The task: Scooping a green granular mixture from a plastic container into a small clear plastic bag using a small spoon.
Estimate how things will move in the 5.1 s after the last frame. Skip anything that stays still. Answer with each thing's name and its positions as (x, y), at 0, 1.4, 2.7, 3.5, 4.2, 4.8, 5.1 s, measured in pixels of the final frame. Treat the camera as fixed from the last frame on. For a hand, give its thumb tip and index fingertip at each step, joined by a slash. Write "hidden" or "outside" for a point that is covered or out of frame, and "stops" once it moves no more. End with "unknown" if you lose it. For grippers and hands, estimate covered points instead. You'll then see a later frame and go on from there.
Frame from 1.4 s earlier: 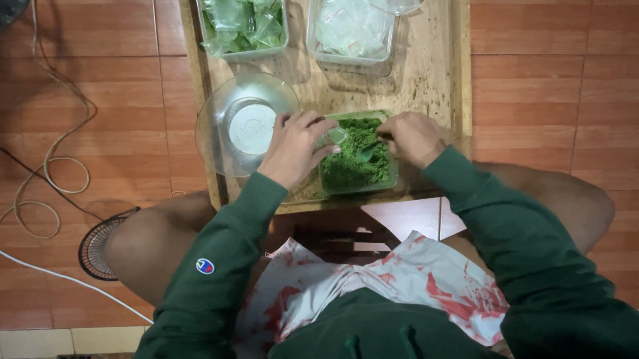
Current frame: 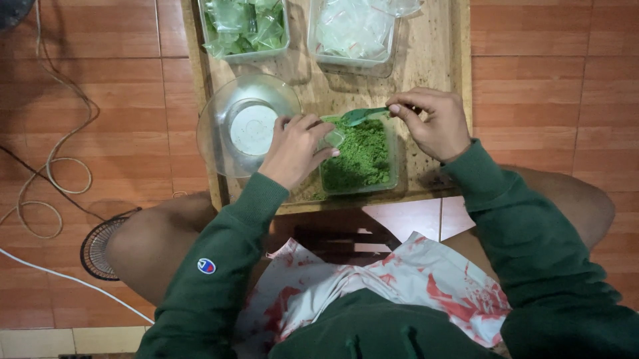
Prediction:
small green plastic spoon: (377, 111) (375, 144) (374, 145) (379, 148) (381, 126) (362, 123) (374, 111)
right hand: (394, 106)/(387, 102) (386, 144)/(374, 138) (382, 138)/(376, 134) (392, 142)/(383, 139) (397, 120)/(386, 115) (379, 118)/(372, 121) (389, 108)/(382, 105)

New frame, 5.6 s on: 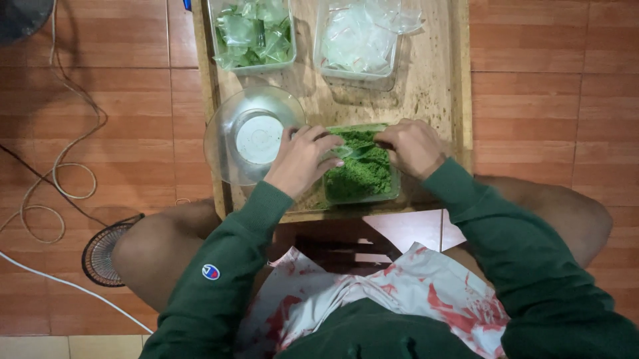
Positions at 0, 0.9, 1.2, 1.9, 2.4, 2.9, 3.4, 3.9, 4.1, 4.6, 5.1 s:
small green plastic spoon: (374, 147) (375, 154) (377, 154) (382, 135) (369, 130) (365, 131) (383, 139) (374, 156) stops
left hand: (339, 161)/(339, 142) (351, 151)/(351, 127) (350, 151)/(349, 128) (339, 158)/(339, 137) (334, 160)/(331, 140) (337, 160)/(330, 141) (335, 159)/(337, 139) stops
right hand: (389, 144)/(376, 141) (386, 149)/(379, 148) (388, 146)/(378, 144) (397, 131)/(389, 126) (390, 125)/(380, 120) (386, 128)/(379, 129) (397, 136)/(390, 130) (385, 149)/(377, 145) stops

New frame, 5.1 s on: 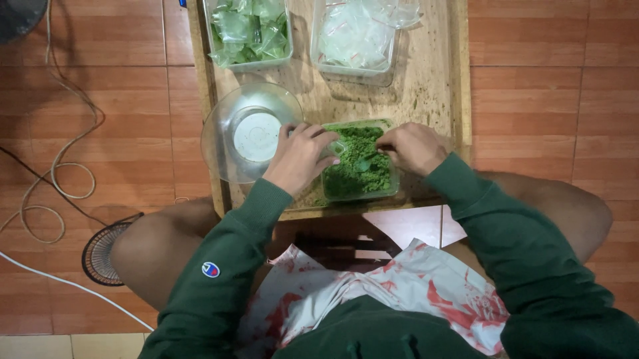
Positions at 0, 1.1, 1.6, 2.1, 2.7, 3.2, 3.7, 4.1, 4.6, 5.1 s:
small green plastic spoon: (376, 156) (384, 142) (370, 129) (363, 127) (377, 150) stops
small clear plastic bag: (334, 148) (333, 147) (332, 148) (331, 146) (329, 120) (296, 107) (301, 107) (310, 115) (305, 112) (301, 121)
left hand: (336, 160)/(336, 139) (332, 158)/(333, 138) (331, 158)/(330, 138) (332, 158)/(329, 139) (329, 126)/(327, 95) (285, 93)/(303, 75) (306, 106)/(301, 70) (328, 132)/(314, 73) (327, 130)/(301, 64) (291, 108)/(311, 80)
right hand: (386, 149)/(378, 147) (396, 137)/(389, 135) (388, 125)/(380, 121) (385, 127)/(377, 126) (392, 148)/(382, 143) (391, 145)/(381, 143) (388, 145)/(380, 144) (389, 147)/(382, 146) (391, 145)/(383, 144) (393, 143)/(386, 143)

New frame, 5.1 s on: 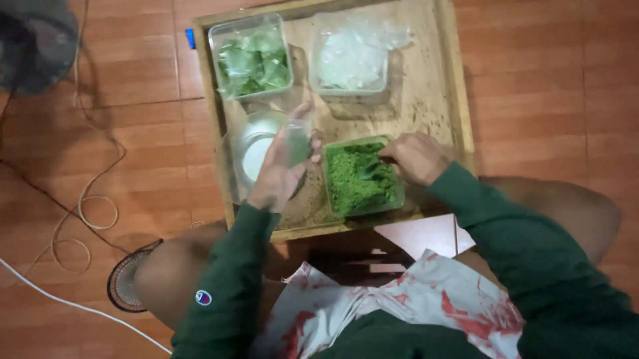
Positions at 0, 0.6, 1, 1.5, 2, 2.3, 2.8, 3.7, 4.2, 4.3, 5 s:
small green plastic spoon: (378, 165) (389, 162) (377, 171) (376, 172) (387, 133) (373, 140) (387, 118) (380, 147) (375, 160) (373, 161) (383, 156)
small clear plastic bag: (298, 143) (287, 137) (300, 134) (301, 136) (327, 150) (332, 154) (329, 146) (306, 140) (308, 146) (307, 144) (322, 145)
left hand: (286, 131)/(307, 105) (268, 122)/(299, 112) (284, 118)/(314, 109) (295, 131)/(317, 109) (345, 160)/(336, 133) (349, 165)/(336, 136) (334, 155)/(334, 117) (282, 121)/(322, 108) (288, 131)/(326, 128) (288, 133)/(325, 128) (339, 149)/(339, 135)
right hand: (392, 161)/(386, 161) (403, 156)/(397, 160) (389, 164)/(383, 165) (384, 164)/(381, 161) (405, 130)/(399, 126) (390, 140)/(385, 135) (409, 118)/(401, 120) (391, 146)/(386, 141) (383, 159)/(376, 157) (383, 159)/(376, 157) (395, 146)/(391, 147)

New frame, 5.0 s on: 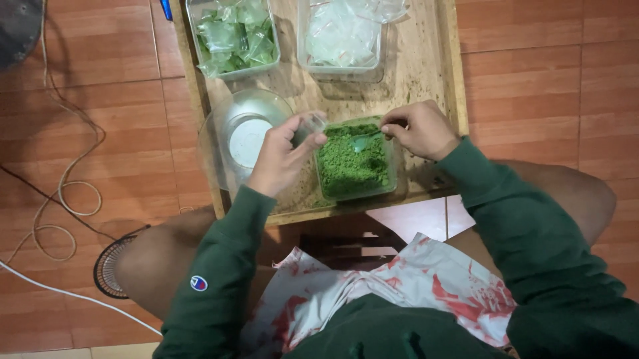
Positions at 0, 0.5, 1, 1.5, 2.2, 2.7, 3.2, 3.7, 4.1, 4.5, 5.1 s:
small green plastic spoon: (375, 136) (364, 123) (365, 117) (371, 102) (367, 121) (377, 129) (374, 143) (369, 153) (374, 143) (380, 121) (374, 109)
small clear plastic bag: (309, 129) (321, 142) (321, 137) (295, 126) (289, 122) (296, 120) (303, 116) (306, 116) (308, 118) (310, 123) (319, 131)
left hand: (326, 133)/(326, 117) (337, 154)/(324, 128) (338, 148)/(326, 121) (301, 116)/(315, 97) (259, 106)/(309, 91) (296, 122)/(310, 103) (310, 129)/(311, 103) (316, 132)/(309, 99) (320, 134)/(312, 100) (319, 129)/(316, 108) (331, 134)/(328, 117)
right hand: (387, 125)/(383, 126) (379, 117)/(375, 114) (383, 112)/(377, 115) (387, 101)/(381, 104) (379, 122)/(376, 116) (386, 128)/(383, 126) (383, 137)/(377, 134) (375, 146)/(370, 141) (383, 137)/(377, 131) (396, 116)/(389, 115) (395, 108)/(388, 108)

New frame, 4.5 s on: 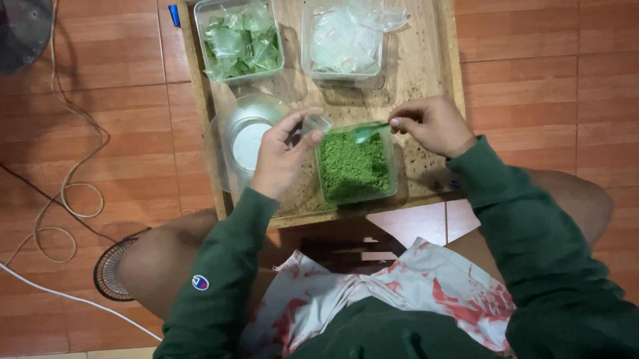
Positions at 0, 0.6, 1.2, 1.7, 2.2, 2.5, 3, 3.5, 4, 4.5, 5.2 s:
small green plastic spoon: (381, 127) (376, 114) (383, 99) (381, 100) (378, 148) (385, 143) (379, 148) (387, 151) (380, 152) (375, 157) (372, 148)
small clear plastic bag: (313, 127) (322, 135) (308, 129) (283, 137) (293, 125) (297, 125) (300, 112) (297, 118) (305, 119) stops
left hand: (322, 133)/(319, 112) (334, 138)/(331, 122) (318, 128)/(330, 115) (271, 125)/(295, 134) (268, 110)/(311, 100) (276, 110)/(311, 95) (300, 118)/(299, 89) (289, 117)/(307, 94) (299, 125)/(315, 101) stops
right hand: (397, 121)/(391, 121) (397, 113)/(390, 113) (402, 99)/(396, 97) (398, 100)/(395, 101) (391, 142)/(384, 138) (400, 138)/(397, 141) (388, 149)/(389, 152) (397, 147)/(398, 148) (381, 145)/(378, 142) (372, 149)/(372, 149) (383, 144)/(376, 142)

